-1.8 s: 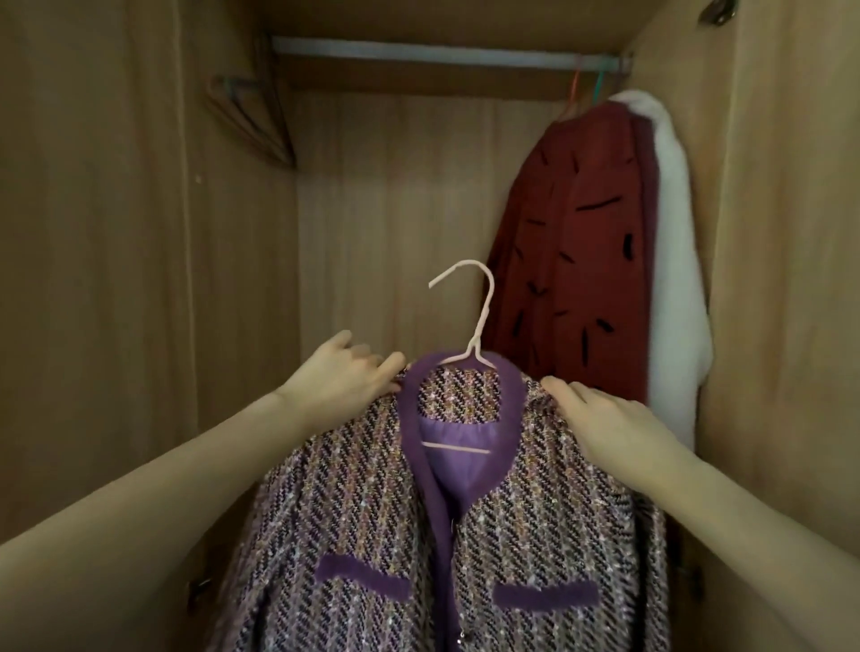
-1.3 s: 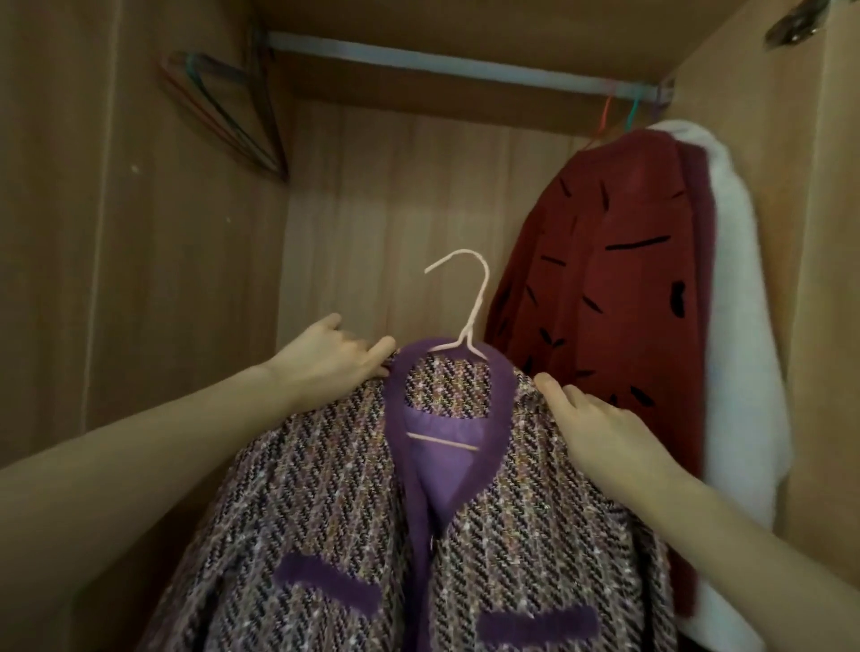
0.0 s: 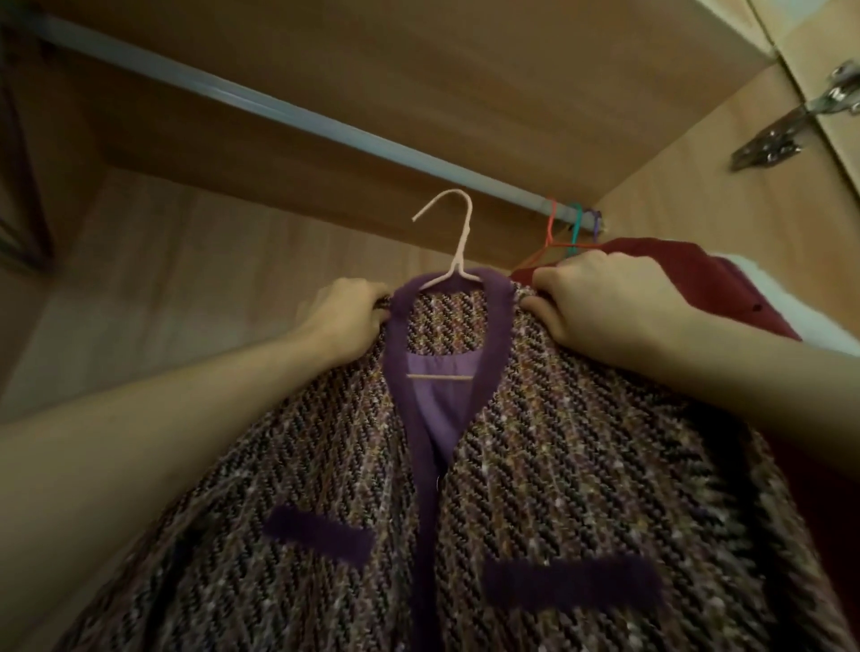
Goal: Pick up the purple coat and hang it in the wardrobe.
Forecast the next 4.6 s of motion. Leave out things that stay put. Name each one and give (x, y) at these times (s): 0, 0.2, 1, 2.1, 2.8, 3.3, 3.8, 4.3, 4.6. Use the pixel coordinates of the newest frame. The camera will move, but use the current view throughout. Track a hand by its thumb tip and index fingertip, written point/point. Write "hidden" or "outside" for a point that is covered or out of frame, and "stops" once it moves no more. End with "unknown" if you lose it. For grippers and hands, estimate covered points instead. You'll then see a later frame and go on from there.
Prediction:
purple tweed coat on a hanger: (450, 518) (475, 493) (541, 445) (562, 507) hidden hidden hidden hidden hidden
left hand: (388, 307)/(393, 304) (402, 285)/(408, 277) (481, 427)/(463, 376) (437, 588)/(420, 519) outside unknown
right hand: (515, 290)/(544, 301) (535, 260)/(551, 264) (583, 219)/(612, 223) (508, 422)/(519, 375) outside unknown

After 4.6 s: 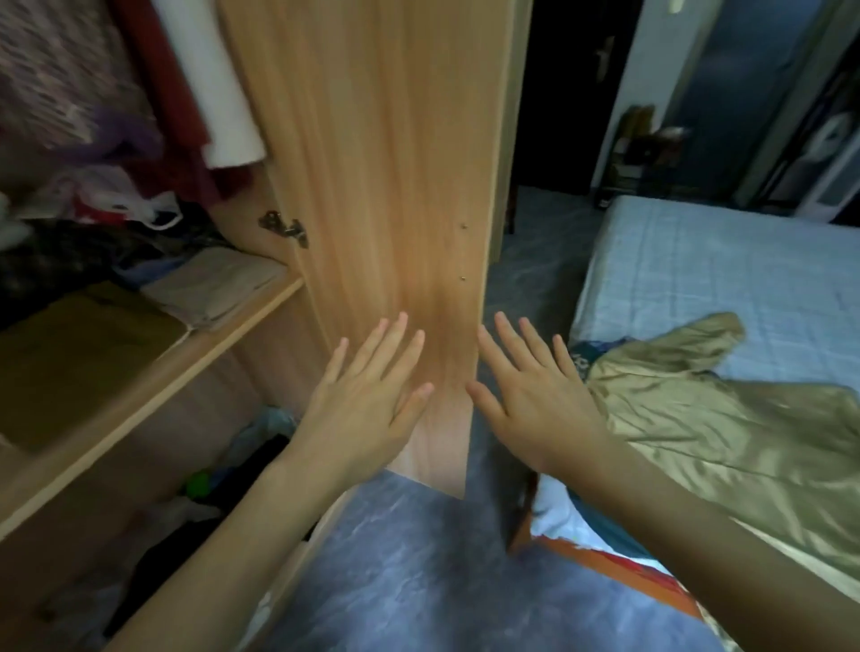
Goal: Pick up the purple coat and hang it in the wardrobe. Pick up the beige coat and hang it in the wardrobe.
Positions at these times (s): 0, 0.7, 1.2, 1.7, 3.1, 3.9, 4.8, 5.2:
beige satin coat on a hanger: (732, 444) (732, 444) (732, 444) (732, 444) (739, 445) outside outside (794, 240)
left hand: (428, 382)/(420, 324) outside/(823, 401) (820, 453)/(764, 401) (660, 397)/(619, 379) (608, 485)/(602, 461) (821, 372)/(829, 365) outside (834, 28)/(806, 27)
right hand: (473, 379)/(481, 323) outside outside (688, 395)/(692, 374) (616, 440)/(619, 446) outside outside outside

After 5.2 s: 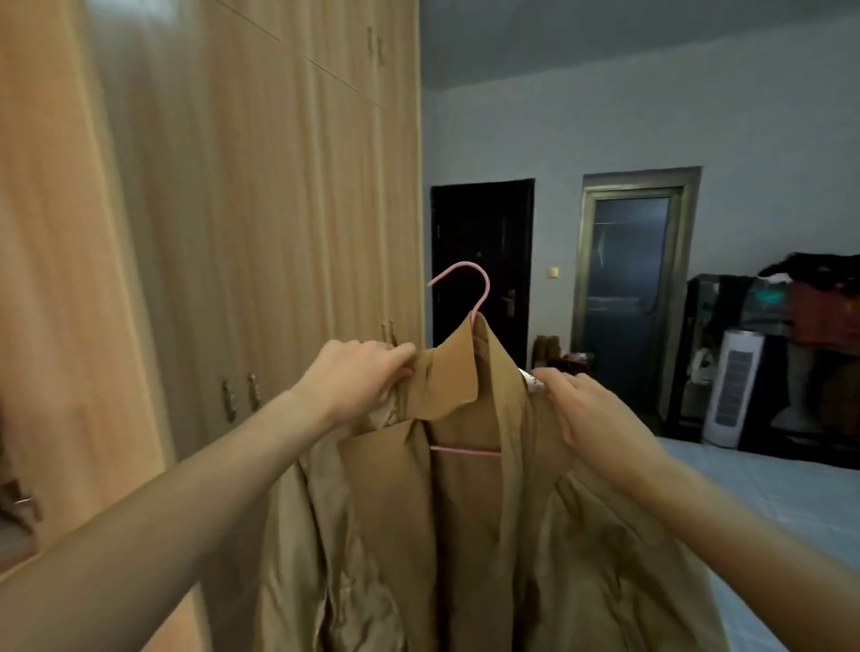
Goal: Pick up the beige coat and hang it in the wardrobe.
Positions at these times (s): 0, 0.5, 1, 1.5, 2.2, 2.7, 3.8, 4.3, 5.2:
beige satin coat on a hanger: (477, 551) (232, 597) outside hidden hidden outside outside outside outside
left hand: (414, 367)/(403, 362) (107, 390)/(119, 371) outside unknown
right hand: (541, 413)/(531, 366) (310, 397)/(310, 396) outside outside outside outside outside outside outside

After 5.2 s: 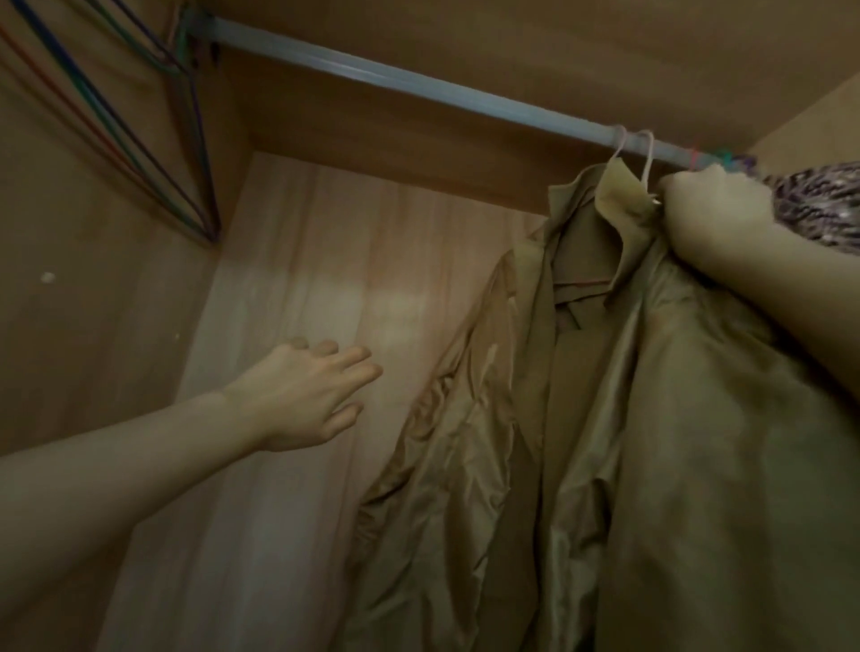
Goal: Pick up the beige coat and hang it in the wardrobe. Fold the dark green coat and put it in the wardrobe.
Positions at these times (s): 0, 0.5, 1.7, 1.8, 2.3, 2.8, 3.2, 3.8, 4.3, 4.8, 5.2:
beige satin coat on a hanger: (591, 457) outside outside outside outside hidden hidden hidden hidden hidden hidden
left hand: (358, 406)/(361, 374) (399, 446)/(400, 402) unknown
right hand: (686, 199)/(680, 205) (507, 386)/(512, 349) unknown

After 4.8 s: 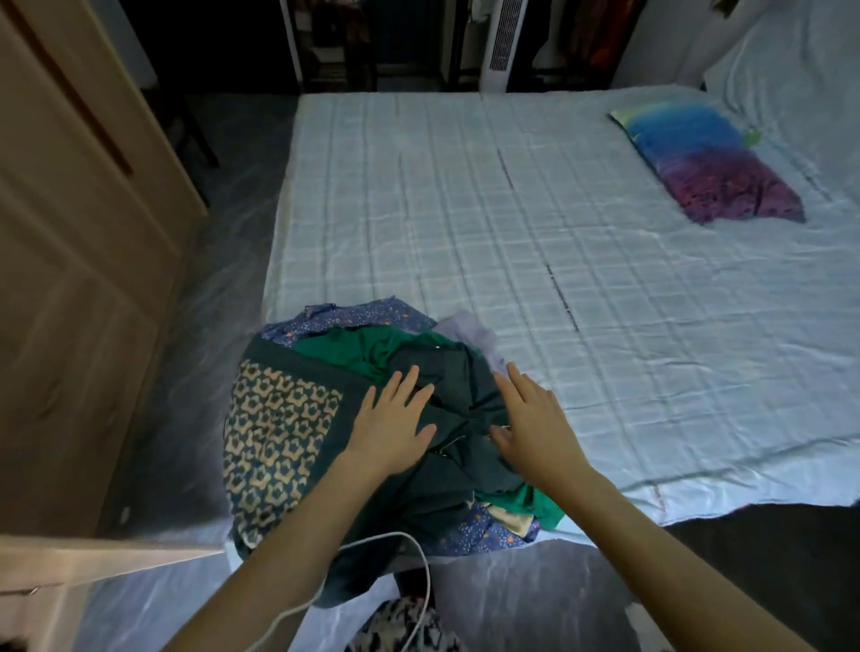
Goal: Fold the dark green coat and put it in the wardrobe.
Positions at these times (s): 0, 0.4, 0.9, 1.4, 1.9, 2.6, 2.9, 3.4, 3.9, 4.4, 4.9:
dark green coat with patterned panels: (370, 450) (381, 442) (397, 456) (444, 431) (520, 438) (617, 355) (700, 312) (751, 286) (772, 271) (769, 288) (771, 291)
left hand: (433, 420)/(429, 378) (407, 451)/(396, 416) (404, 478)/(396, 461) (428, 428)/(416, 401) (535, 440)/(499, 412) (589, 312)/(579, 311) (701, 197)/(692, 204) (779, 116)/(715, 92) (734, 170)/(727, 186) (801, 100)/(753, 137) (780, 174)/(775, 163)
right hand: (491, 429)/(498, 373) (484, 423)/(478, 392) (446, 459)/(440, 440) (552, 382)/(569, 391) (676, 384)/(680, 383) (812, 247)/(806, 245) (855, 188)/outside (781, 184)/(768, 200) (834, 99)/(813, 97) (796, 180)/(774, 182) (795, 163)/(771, 162)

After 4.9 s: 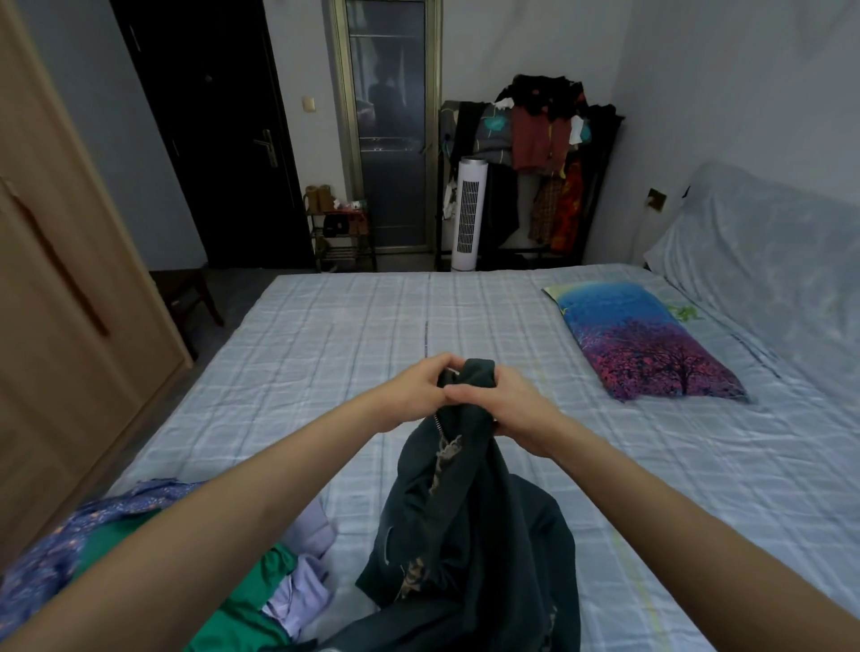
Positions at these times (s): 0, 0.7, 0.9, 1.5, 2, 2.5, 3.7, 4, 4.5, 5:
dark green coat with patterned panels: (477, 538) (453, 500) (430, 470) (423, 436) (464, 514) (434, 437) (426, 433) (425, 443) (429, 471) (422, 474)
left hand: (468, 395)/(472, 382) (359, 283)/(378, 272) (303, 262)/(324, 238) (318, 318)/(311, 327) (315, 444)/(306, 457) (353, 370)/(347, 375) (354, 512)/(355, 503) (379, 518)/(366, 492) (328, 558)/(328, 564) (296, 544)/(318, 540)
right hand: (444, 391)/(442, 385) (507, 416)/(501, 410) (549, 385)/(538, 382) (567, 403)/(582, 392) (597, 431)/(582, 441) (493, 356)/(507, 359) (429, 501)/(439, 488) (456, 501)/(463, 467) (470, 571)/(475, 564) (348, 610)/(351, 578)

